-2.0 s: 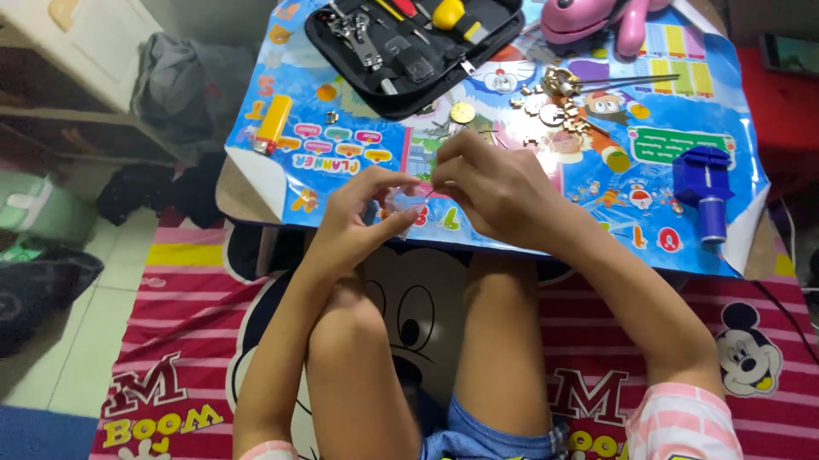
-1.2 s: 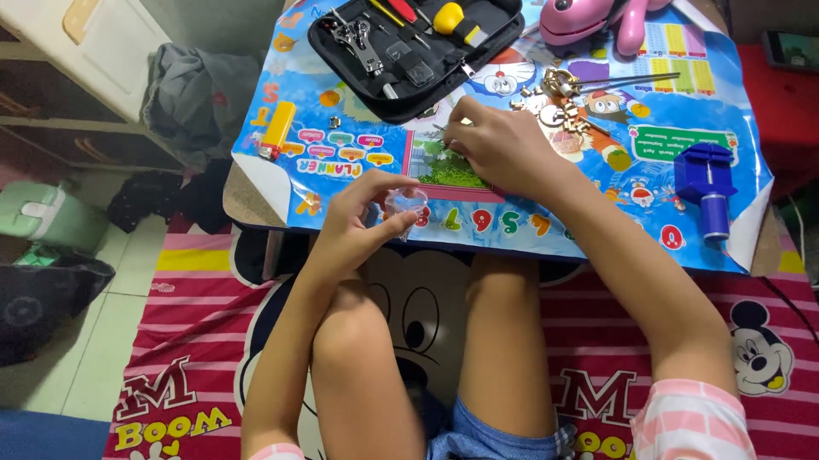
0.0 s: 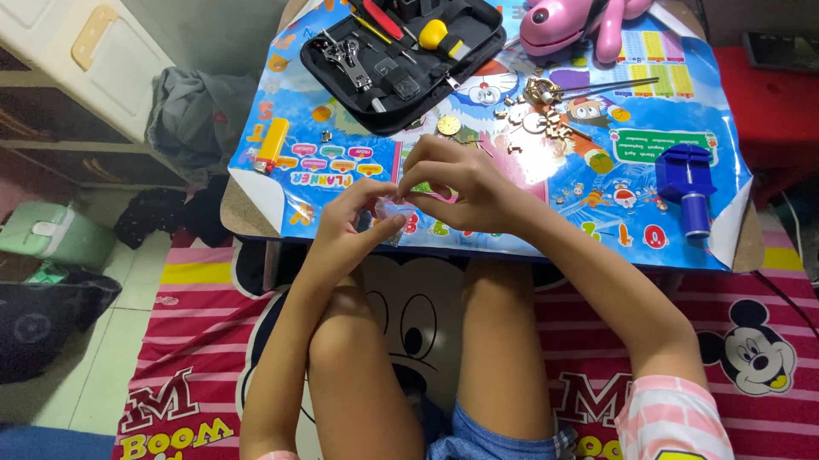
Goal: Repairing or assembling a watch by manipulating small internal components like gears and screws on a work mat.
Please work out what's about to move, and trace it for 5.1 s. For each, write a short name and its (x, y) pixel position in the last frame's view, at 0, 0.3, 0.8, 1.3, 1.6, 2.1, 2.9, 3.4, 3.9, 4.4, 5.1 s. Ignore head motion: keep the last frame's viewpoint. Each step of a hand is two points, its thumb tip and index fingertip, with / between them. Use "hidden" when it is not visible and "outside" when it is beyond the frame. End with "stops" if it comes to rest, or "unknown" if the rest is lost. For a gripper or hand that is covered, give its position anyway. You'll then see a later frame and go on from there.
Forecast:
right hand: (409, 193)/(395, 195) (409, 195)/(396, 192) (408, 194)/(395, 194) (404, 200)/(393, 197) (419, 175)/(409, 176) (460, 176)/(476, 176) (451, 148)/(451, 148) (439, 150)/(439, 146) (451, 141)/(453, 141) (442, 137)/(443, 140) (442, 141)/(444, 153)

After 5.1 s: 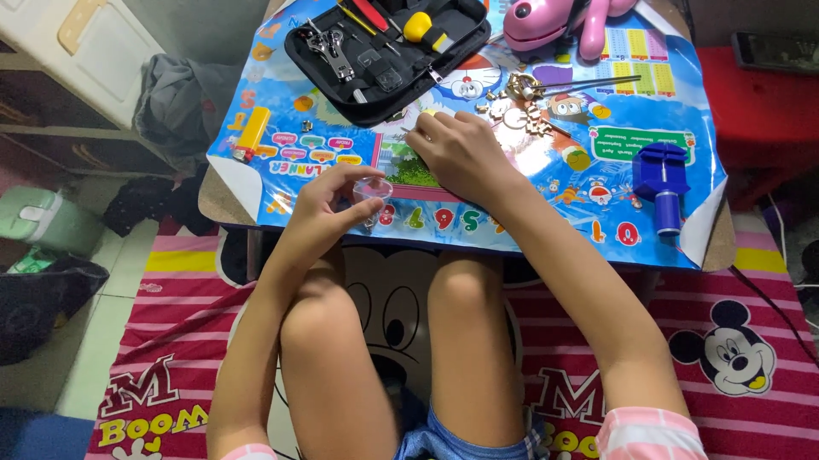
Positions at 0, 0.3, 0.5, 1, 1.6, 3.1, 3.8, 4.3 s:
right hand: (418, 131)/(421, 144) (428, 126)/(422, 146) (432, 125)/(413, 122) (414, 146)/(396, 102) (387, 191)/(373, 127) (438, 140)/(435, 139) (437, 139)/(440, 134) (439, 134)/(437, 130)

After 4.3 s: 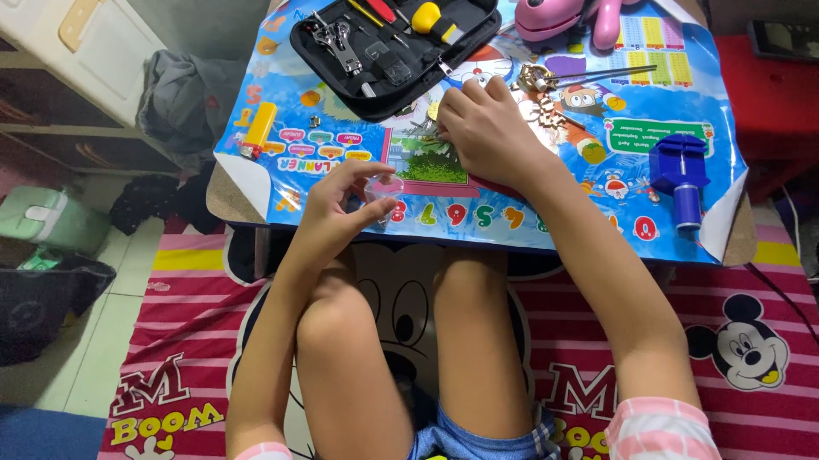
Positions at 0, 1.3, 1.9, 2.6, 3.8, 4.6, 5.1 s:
right hand: (451, 128)/(448, 124) (415, 159)/(397, 89) (451, 157)/(463, 156) (492, 121)/(492, 125) (475, 126)/(468, 124) (473, 141)/(487, 146) (476, 143)/(479, 138)

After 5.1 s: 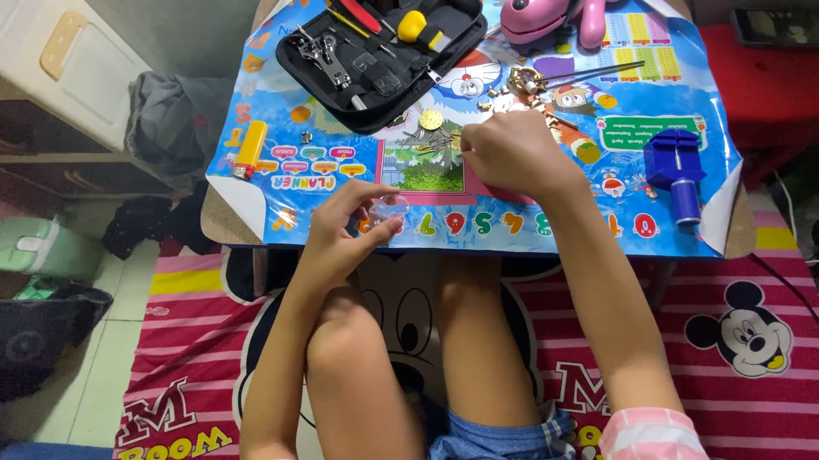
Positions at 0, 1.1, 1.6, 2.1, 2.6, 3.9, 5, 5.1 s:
right hand: (470, 151)/(472, 145) (470, 135)/(468, 125) (454, 133)/(449, 133) (435, 139)/(417, 138) (453, 133)/(454, 130) (448, 127)/(440, 128) (398, 196)/(389, 196) (398, 196)/(387, 196)

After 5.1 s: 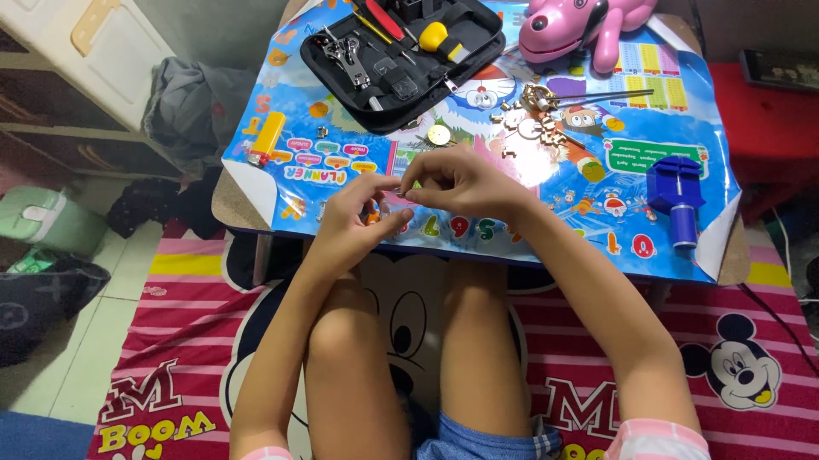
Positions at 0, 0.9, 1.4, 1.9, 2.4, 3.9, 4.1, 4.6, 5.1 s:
right hand: (413, 196)/(403, 195) (416, 193)/(407, 192) (419, 194)/(407, 191) (420, 179)/(408, 174) (418, 183)/(406, 177) (412, 192)/(398, 186) (411, 191)/(397, 184) (470, 131)/(467, 142) (484, 160)/(480, 154)

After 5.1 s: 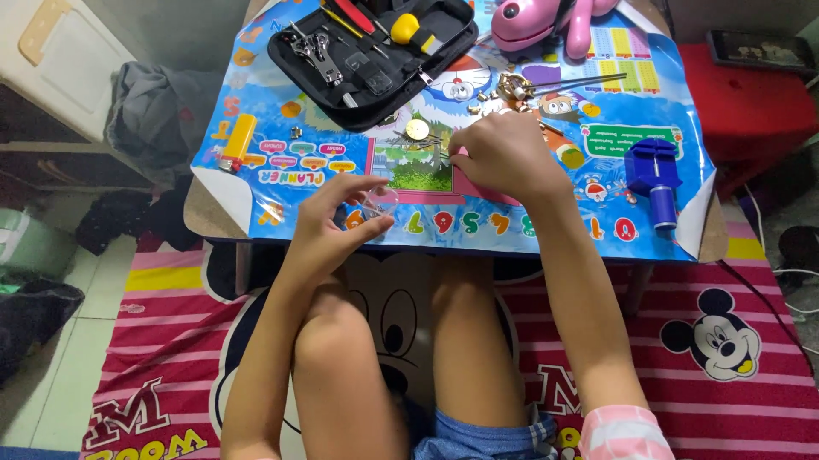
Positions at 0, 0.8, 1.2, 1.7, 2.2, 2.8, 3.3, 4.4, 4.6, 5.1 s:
right hand: (461, 154)/(456, 148) (448, 165)/(465, 162) (453, 148)/(453, 148) (429, 153)/(428, 147) (431, 150)/(449, 149) (403, 185)/(396, 188) (392, 193)/(385, 198) (447, 152)/(452, 151) (411, 173)/(408, 168) (423, 159)/(416, 148)

